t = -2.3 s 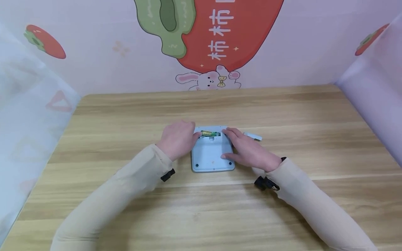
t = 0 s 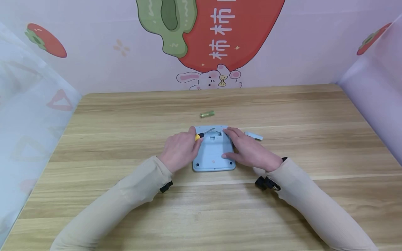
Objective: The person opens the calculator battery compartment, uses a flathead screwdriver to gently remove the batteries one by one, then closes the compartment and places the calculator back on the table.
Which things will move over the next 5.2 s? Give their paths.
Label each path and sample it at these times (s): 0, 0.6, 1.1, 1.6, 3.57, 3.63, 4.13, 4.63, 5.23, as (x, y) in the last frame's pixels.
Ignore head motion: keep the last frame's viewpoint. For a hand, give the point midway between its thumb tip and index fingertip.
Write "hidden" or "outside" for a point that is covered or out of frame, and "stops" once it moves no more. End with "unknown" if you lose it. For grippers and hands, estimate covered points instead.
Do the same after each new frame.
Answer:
yellow and black screwdriver: (199, 136) (199, 135) (195, 138) (186, 143) (167, 147) stops
green battery: (207, 114) (211, 122) stops
left hand: (198, 141) (197, 141) (193, 141) (185, 147) (167, 149) (166, 149) (165, 149) (165, 149) (166, 146)

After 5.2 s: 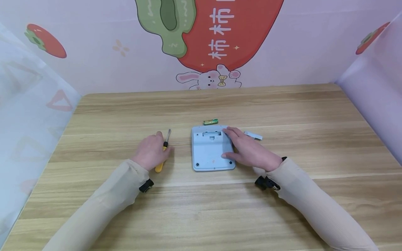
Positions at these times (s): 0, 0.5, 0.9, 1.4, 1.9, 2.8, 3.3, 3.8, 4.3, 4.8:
left hand: (166, 146) (185, 137) (197, 138) (200, 139) stops

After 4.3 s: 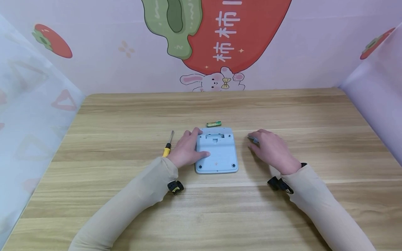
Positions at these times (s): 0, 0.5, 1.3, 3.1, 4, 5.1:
light blue battery cover: (254, 139) (254, 138) (253, 138) (240, 133) (228, 135) (213, 136)
right hand: (250, 141) (254, 141) (254, 141) (236, 135) (225, 138) (213, 139)

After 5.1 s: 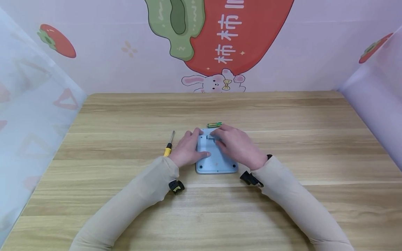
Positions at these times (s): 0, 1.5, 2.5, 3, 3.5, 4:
right hand: (213, 139) (213, 141) (213, 141) (214, 141) (220, 140) (222, 140)

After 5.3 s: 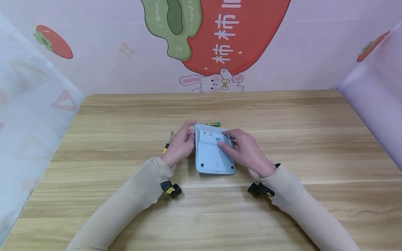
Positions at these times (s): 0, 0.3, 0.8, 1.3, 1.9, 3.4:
light blue calculator: (214, 150) (215, 149) (212, 148) (211, 145) (208, 143) (210, 138)
left hand: (195, 129) (196, 129) (203, 132) (206, 138) (206, 134) (204, 136)
right hand: (221, 139) (221, 138) (220, 137) (220, 135) (217, 134) (224, 126)

